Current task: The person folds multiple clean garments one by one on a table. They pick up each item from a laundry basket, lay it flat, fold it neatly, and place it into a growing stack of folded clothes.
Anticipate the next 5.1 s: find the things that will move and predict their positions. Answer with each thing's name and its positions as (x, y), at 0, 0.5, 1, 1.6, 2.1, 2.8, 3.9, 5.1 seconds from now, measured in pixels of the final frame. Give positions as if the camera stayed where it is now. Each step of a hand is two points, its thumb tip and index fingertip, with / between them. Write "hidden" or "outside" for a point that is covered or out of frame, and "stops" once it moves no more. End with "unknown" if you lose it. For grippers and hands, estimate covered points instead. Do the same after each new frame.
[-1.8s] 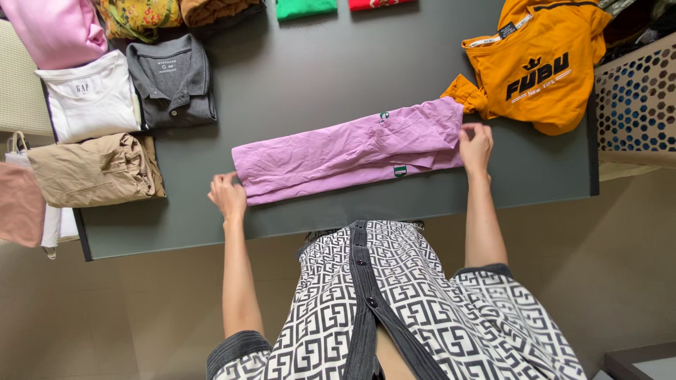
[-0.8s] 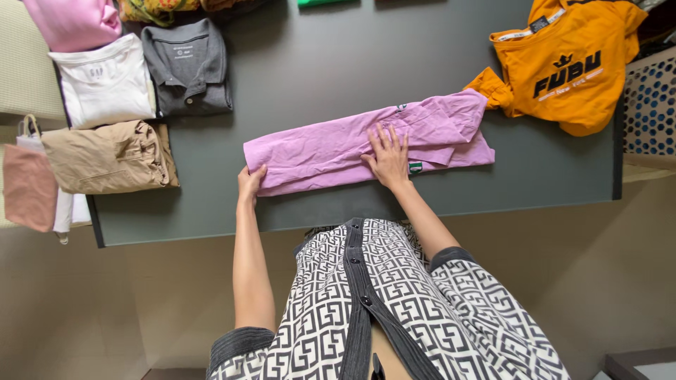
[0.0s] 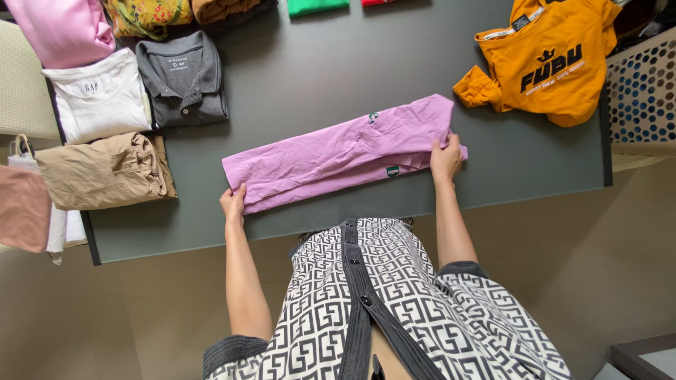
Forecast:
lilac T-shirt with green lettering: (342, 156) (345, 161) (345, 157) (369, 148) (370, 146) (372, 148) (381, 139) (378, 133)
left hand: (246, 180)/(242, 183) (246, 183)/(244, 187) (252, 186)/(246, 186) (355, 188)/(336, 155) (309, 204)/(300, 195) (318, 173)/(306, 168) (369, 164)/(356, 140) (366, 148)/(359, 140)
right hand: (434, 138)/(445, 134) (448, 109)/(452, 108) (364, 156)/(362, 141) (349, 147)/(343, 155) (346, 164)/(352, 146) (334, 152)/(340, 144) (408, 126)/(412, 137) (393, 139)/(393, 133)

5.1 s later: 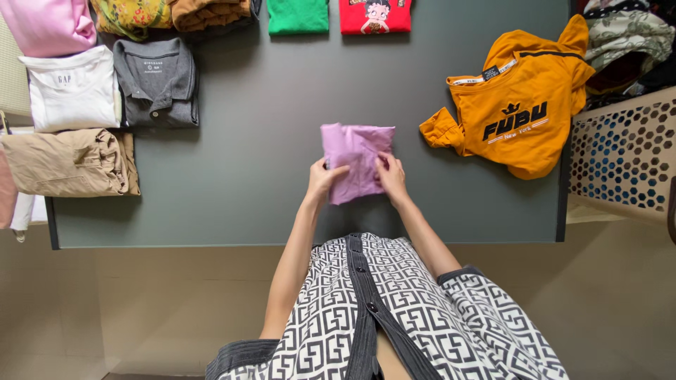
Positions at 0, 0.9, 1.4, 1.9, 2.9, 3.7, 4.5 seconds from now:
lilac T-shirt with green lettering: (357, 160) (347, 150) outside outside outside stops
orange FUBU T-shirt: (514, 116) (514, 116) (514, 116) (514, 116) (494, 97) (451, 134) (408, 101)
left hand: (348, 167)/(342, 157) (338, 169)/(330, 167) outside (334, 5)/outside (482, 70)/(471, 66) (468, 118)/(448, 85) (347, 178)/(355, 158)
right hand: (376, 160)/(378, 153) (367, 171)/(366, 153) outside (392, 9)/outside (498, 137)/(518, 124) (463, 73)/(492, 63) outside

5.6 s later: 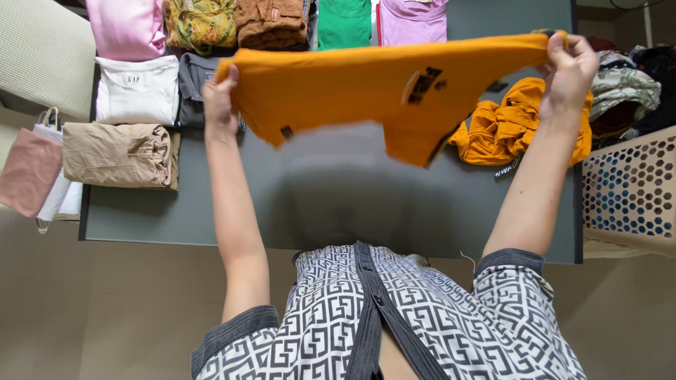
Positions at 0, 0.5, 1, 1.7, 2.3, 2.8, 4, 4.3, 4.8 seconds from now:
orange FUBU T-shirt: (386, 90) (355, 138) (357, 154) (353, 175) (345, 180) (341, 180) (350, 182) (351, 188) (357, 189)
left hand: (234, 69)/(241, 65) (270, 178)/(267, 170) (276, 182)/(269, 191) (265, 200)/(262, 207) (388, 198)/(386, 202) (370, 188)/(376, 199) (280, 154)/(286, 140) (274, 165)/(273, 161) (260, 202)/(267, 197)
right hand: (556, 34)/(552, 39) (447, 163)/(452, 158) (439, 172)/(448, 172) (439, 189)/(446, 192) (413, 172)/(421, 162) (424, 210)/(414, 206) (416, 136)/(419, 128) (415, 139)/(418, 139) (436, 178)/(444, 185)

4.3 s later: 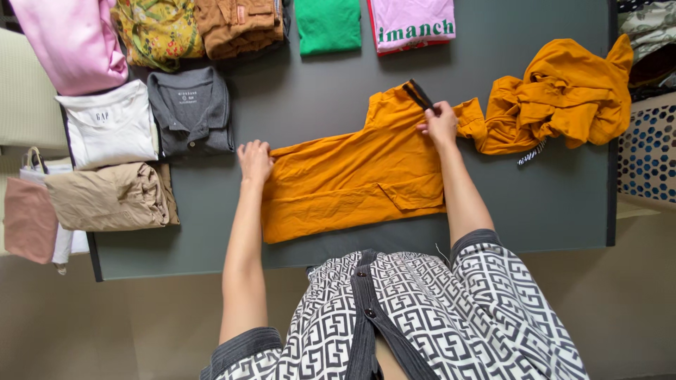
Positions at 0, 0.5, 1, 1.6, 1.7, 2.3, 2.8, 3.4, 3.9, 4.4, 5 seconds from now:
orange FUBU T-shirt: (357, 177) (363, 184) (364, 193) (365, 189) (366, 189) (382, 184) (391, 178) (390, 179) (389, 182) (387, 189) (394, 186)
left hand: (270, 157)/(268, 152) (261, 203)/(268, 198) (269, 207)/(268, 195) (291, 193)/(272, 174) (284, 196)/(256, 185) (308, 197)/(296, 192) (336, 220)/(324, 204) (333, 202)/(322, 186) (327, 198)/(305, 191) (372, 229)/(369, 218) (389, 239)/(384, 220)
right hand: (427, 110)/(430, 109) (454, 164)/(462, 171) (448, 178)/(458, 175) (418, 178)/(433, 154) (417, 178)/(431, 155) (340, 195)/(335, 187) (353, 190)/(359, 171) (354, 193)/(366, 177) (337, 200)/(350, 178) (338, 183)/(338, 180) (424, 177)/(420, 178)

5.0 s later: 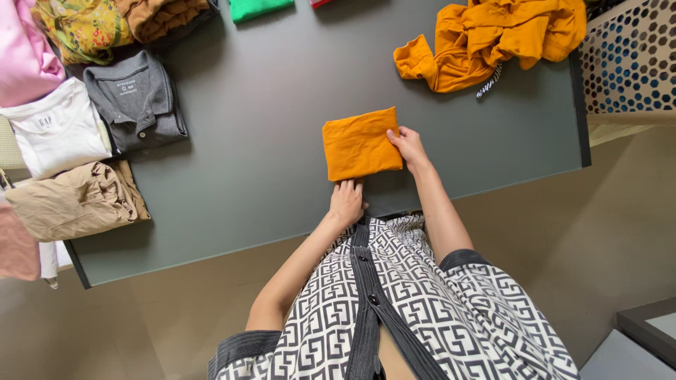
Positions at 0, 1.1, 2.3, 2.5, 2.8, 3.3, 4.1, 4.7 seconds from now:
orange FUBU T-shirt: (361, 145) (342, 141) (334, 143) (332, 144) (339, 146) (316, 142) (251, 37) outside
left hand: (367, 198)/(359, 181) (304, 113)/(308, 124) (337, 151)/(324, 130) (327, 151)/(299, 140) (335, 155)/(327, 143) (341, 182)/(341, 155) (247, 56)/(254, 57) outside
right hand: (388, 128)/(386, 131) (383, 130)/(389, 135) (342, 147)/(359, 118) (353, 147)/(374, 120) (357, 145)/(363, 146) (364, 123)/(347, 128) (286, 42)/(281, 33) outside

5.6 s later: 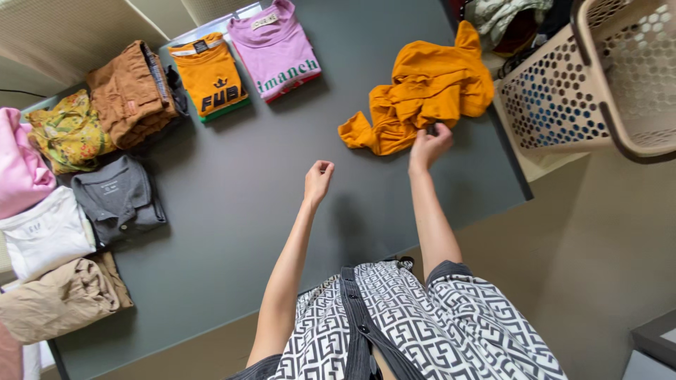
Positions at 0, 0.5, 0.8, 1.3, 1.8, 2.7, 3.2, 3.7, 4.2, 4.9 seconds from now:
orange drawstring pants: (425, 95) (405, 103) (387, 124) (381, 125) (355, 163) (276, 186) (284, 177) (292, 185) (278, 188) (298, 185)
left hand: (331, 164)/(329, 165) (394, 171)/(380, 157) (347, 140)/(355, 141) (362, 185)/(349, 166) (311, 197)/(306, 180) (277, 199)/(256, 192) (252, 183)/(264, 177) (296, 200)/(287, 179) (310, 211)/(303, 205) (338, 209)/(332, 201)
right hand: (420, 129)/(435, 124) (398, 120)/(403, 116) (381, 151)/(381, 137) (388, 163)/(374, 156) (396, 172)/(374, 167) (286, 154)/(281, 148) (316, 183)/(319, 166) (313, 171)/(312, 164) (296, 179)/(277, 176) (293, 178)/(280, 163)

